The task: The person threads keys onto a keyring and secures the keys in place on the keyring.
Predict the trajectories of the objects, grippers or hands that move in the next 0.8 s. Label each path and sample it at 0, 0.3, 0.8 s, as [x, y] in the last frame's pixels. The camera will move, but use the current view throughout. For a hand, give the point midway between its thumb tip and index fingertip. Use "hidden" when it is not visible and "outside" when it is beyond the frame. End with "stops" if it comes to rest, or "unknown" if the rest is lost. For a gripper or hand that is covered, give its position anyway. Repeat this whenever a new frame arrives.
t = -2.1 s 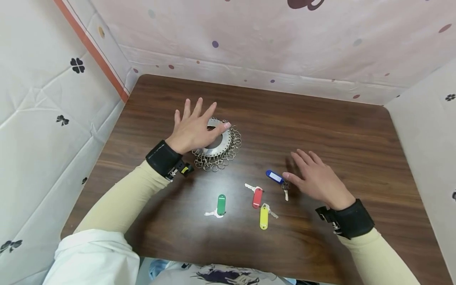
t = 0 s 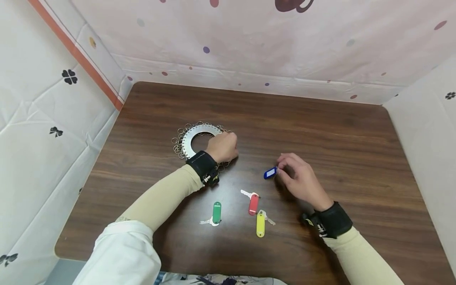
key with blue tag: [271, 173] [271, 171] [264, 165]
right hand: [281, 171] [279, 169] [270, 161]

